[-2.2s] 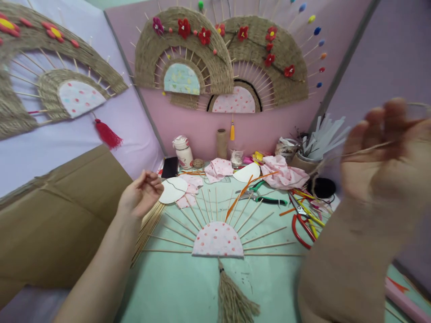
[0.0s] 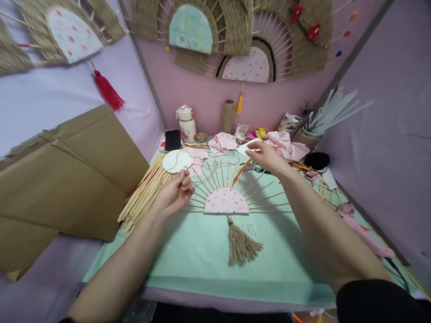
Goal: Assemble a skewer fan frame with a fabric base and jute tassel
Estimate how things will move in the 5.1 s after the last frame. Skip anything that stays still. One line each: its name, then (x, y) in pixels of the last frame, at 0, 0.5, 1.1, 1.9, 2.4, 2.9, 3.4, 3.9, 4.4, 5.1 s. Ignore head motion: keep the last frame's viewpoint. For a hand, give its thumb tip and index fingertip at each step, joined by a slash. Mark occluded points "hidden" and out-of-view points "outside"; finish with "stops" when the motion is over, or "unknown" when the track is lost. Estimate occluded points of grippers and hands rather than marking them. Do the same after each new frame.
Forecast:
length of jute twine: (219, 164) (202, 176) (205, 178) (206, 169) (210, 174) (211, 174) (210, 174) (223, 166) (205, 141) (180, 190)
left hand: (186, 169)/(188, 173) (218, 181)/(224, 182) (222, 185)/(227, 187) (228, 193)/(235, 184) (224, 190)/(223, 198) (225, 190)/(224, 199) (226, 193)/(227, 200) (200, 146)/(201, 148) (145, 78)/(144, 83) (235, 183)/(237, 188)
right hand: (243, 152)/(247, 149) (226, 190)/(224, 191) (228, 191)/(226, 192) (229, 192)/(232, 195) (237, 185)/(232, 187) (231, 190)/(231, 195) (228, 193)/(229, 197) (251, 176)/(250, 177) (266, 170)/(266, 172) (253, 175)/(251, 176)

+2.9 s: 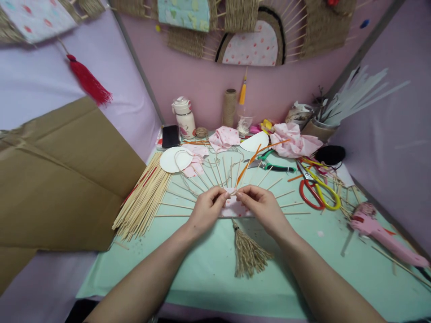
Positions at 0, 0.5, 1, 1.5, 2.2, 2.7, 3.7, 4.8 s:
length of jute twine: (212, 175) (212, 175) (225, 165) (204, 138) (178, 194) (176, 192) (181, 202) (164, 190)
left hand: (228, 193)/(227, 202) (230, 196)/(232, 203) (199, 143)/(200, 146) (127, 61)/(127, 68) (241, 184)/(242, 189) (245, 188)/(244, 173) (244, 187)/(241, 186) (218, 178)/(220, 185)
right hand: (236, 193)/(236, 198) (233, 197)/(233, 200) (259, 177)/(257, 178) (278, 170)/(277, 171) (262, 176)/(259, 176) (265, 175)/(261, 177) (243, 188)/(244, 186) (266, 175)/(265, 179)

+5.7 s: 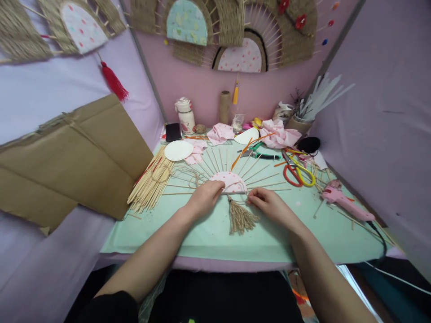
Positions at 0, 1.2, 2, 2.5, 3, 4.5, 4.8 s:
length of jute twine: (189, 178) (190, 178) (180, 176) (176, 187) stops
left hand: (220, 189)/(225, 190) (214, 196)/(214, 200) (203, 194)/(202, 196) (207, 199)/(209, 196) (212, 197)/(212, 198) (214, 186)/(215, 188) (215, 191)/(216, 192)
right hand: (249, 196)/(249, 202) (244, 190)/(241, 192) (246, 195)/(245, 199) (246, 196)/(245, 200) (246, 196)/(244, 199) (247, 185)/(246, 188) (251, 189)/(250, 191)

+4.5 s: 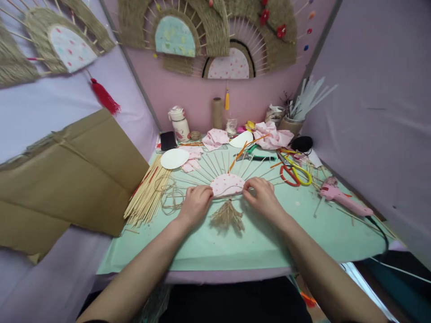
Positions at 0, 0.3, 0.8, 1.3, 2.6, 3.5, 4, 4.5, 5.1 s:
left hand: (212, 193)/(213, 195) (213, 197)/(215, 198) (213, 197)/(214, 197) (212, 197)/(215, 199) (216, 200)/(216, 201) (213, 201)/(214, 205) (207, 198)/(208, 201) stops
right hand: (245, 189)/(244, 192) (250, 192)/(248, 195) (251, 190)/(251, 193) (251, 193)/(249, 194) (242, 189)/(240, 183) (247, 193)/(248, 196) stops

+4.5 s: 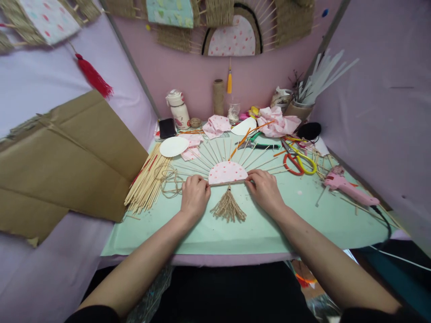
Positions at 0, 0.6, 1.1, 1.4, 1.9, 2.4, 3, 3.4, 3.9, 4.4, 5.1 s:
left hand: (207, 186)/(208, 188) (206, 188)/(208, 189) (212, 187)/(214, 189) (210, 191)/(215, 188) (215, 188)/(218, 187) (214, 187)/(215, 189) (210, 187)/(211, 191) (209, 189)/(212, 192) (210, 187)/(211, 192) (207, 185)/(210, 189) (206, 186)/(209, 188)

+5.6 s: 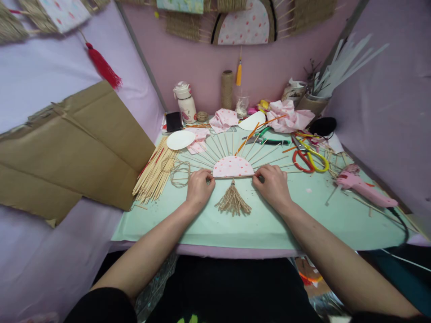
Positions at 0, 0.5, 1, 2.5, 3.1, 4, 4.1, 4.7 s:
length of jute twine: (181, 175) (181, 175) (173, 167) (159, 142) (166, 134) (167, 127) (168, 126) (168, 130)
skewer fan frame with pink fabric base and jute tassel: (233, 167) (233, 167) (234, 159) (240, 118) (236, 121) (234, 115) stops
left hand: (211, 179)/(214, 182) (211, 178)/(214, 181) (209, 168)/(208, 170) (199, 112)/(190, 115) (202, 114)/(195, 121) (204, 108)/(195, 118) (205, 107)/(195, 118) (203, 110)/(194, 120)
right hand: (256, 176)/(255, 180) (257, 176)/(256, 179) (260, 166)/(261, 169) (298, 85)/(289, 100) (283, 99)/(276, 110) (279, 91)/(277, 102) (280, 93)/(278, 103) (275, 95)/(273, 104)

